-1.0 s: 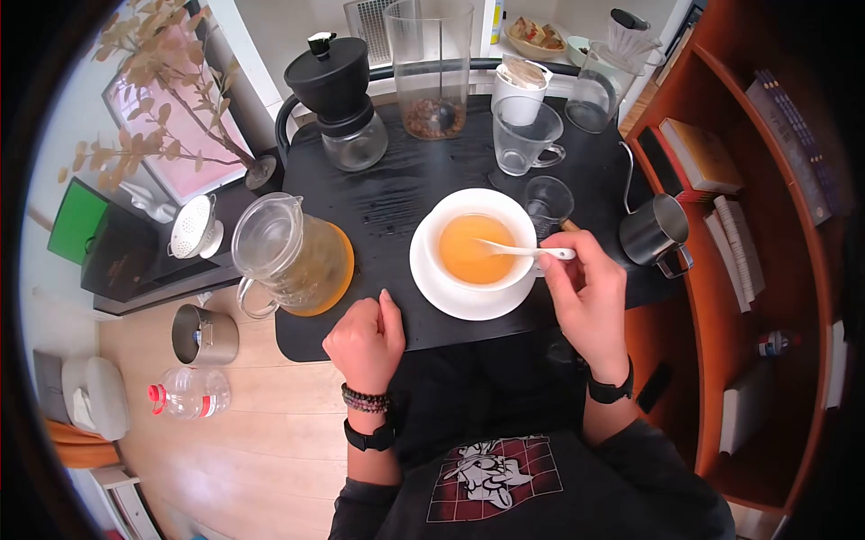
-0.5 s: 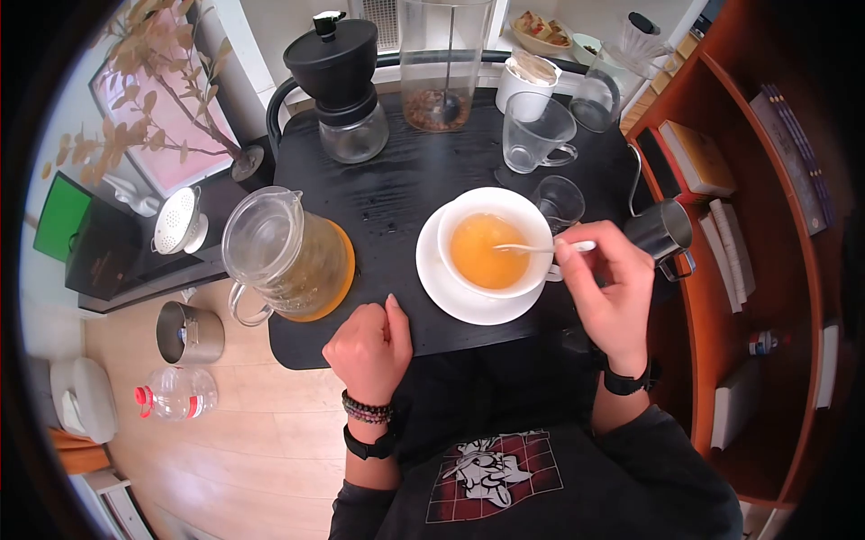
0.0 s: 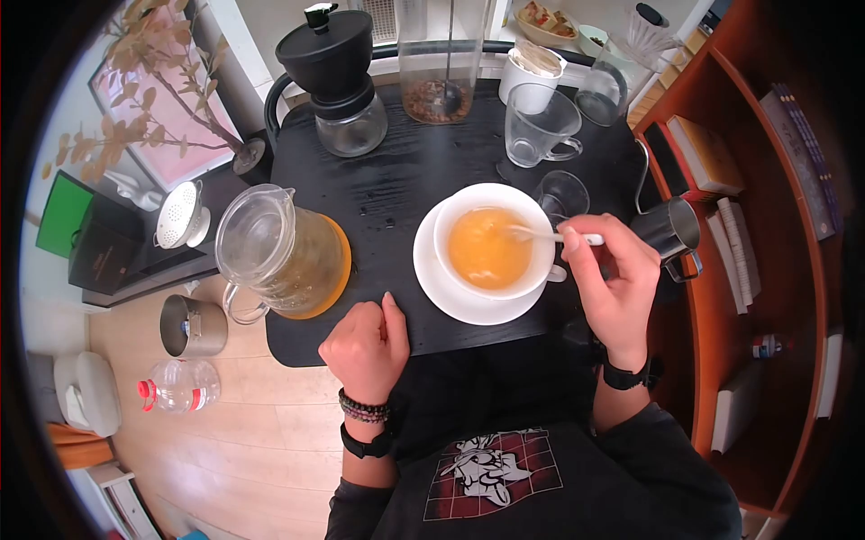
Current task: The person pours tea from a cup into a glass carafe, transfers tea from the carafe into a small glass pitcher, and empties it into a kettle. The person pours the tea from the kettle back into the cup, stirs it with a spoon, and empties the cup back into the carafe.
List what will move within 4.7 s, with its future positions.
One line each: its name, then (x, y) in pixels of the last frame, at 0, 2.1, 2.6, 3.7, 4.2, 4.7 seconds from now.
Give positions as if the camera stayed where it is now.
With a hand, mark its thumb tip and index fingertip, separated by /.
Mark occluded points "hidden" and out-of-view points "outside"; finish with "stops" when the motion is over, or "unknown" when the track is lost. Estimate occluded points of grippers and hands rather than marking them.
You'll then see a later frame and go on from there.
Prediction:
white ceramic spoon: (551, 236) (547, 242) (530, 257) (558, 263) (631, 215) (585, 214)
right hand: (565, 236)/(564, 234) (566, 253)/(563, 243) (558, 261)/(553, 250) (585, 291)/(583, 274) (670, 241)/(658, 224) (607, 216)/(600, 207)

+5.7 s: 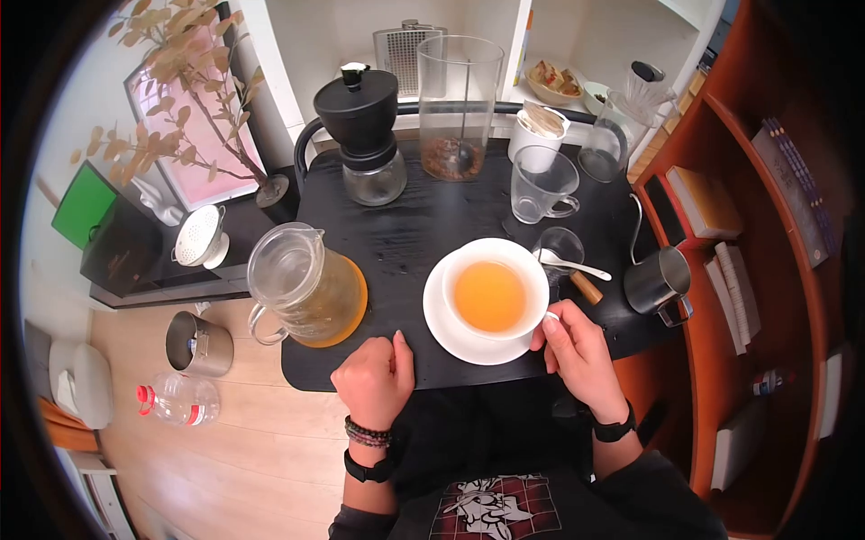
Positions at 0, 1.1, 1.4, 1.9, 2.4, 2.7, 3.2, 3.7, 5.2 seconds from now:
white teacup: (495, 290) (518, 268) (530, 258) (545, 220) (506, 174) (439, 143) (331, 154) (303, 159) (238, 89)
clear carafe lid: (285, 263) (285, 263) (285, 263) (290, 267) (268, 257) (198, 286) (175, 364) (178, 385) hidden
left hand: (397, 335)/(388, 368) (391, 358)/(372, 385) (309, 317)/(221, 270) (319, 290)/(246, 235) (299, 278)/(217, 229) (228, 305)/(150, 265) (204, 380)/(132, 347) (208, 400)/(137, 369) unknown
right hand: (545, 322)/(539, 329) (589, 293)/(570, 311) (612, 282)/(590, 301) (646, 236)/(620, 264) (629, 177)/(603, 212) (569, 114)/(556, 168) (397, 85)/(413, 136) (336, 88)/(362, 136) (231, 7)/(270, 26)

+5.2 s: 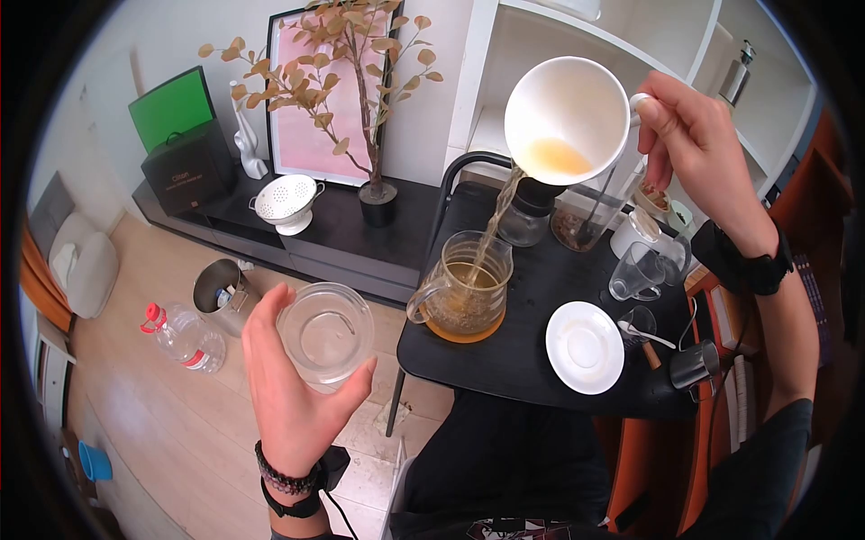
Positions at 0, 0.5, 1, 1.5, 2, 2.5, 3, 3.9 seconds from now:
white teacup: (566, 123) (557, 112) (534, 125) (510, 172) (659, 212) (707, 293) (702, 309) (612, 331)
clear carafe lid: hidden hidden (339, 340) (348, 334) (468, 252) (486, 251) (480, 260) (478, 257)
right hand: (640, 102)/(642, 126) (635, 93)/(634, 104) (617, 116)/(620, 108) (580, 165)/(591, 163) (720, 224)/(707, 248) (757, 311)/(738, 328) (749, 328)/(730, 345) (643, 360)/(627, 370)

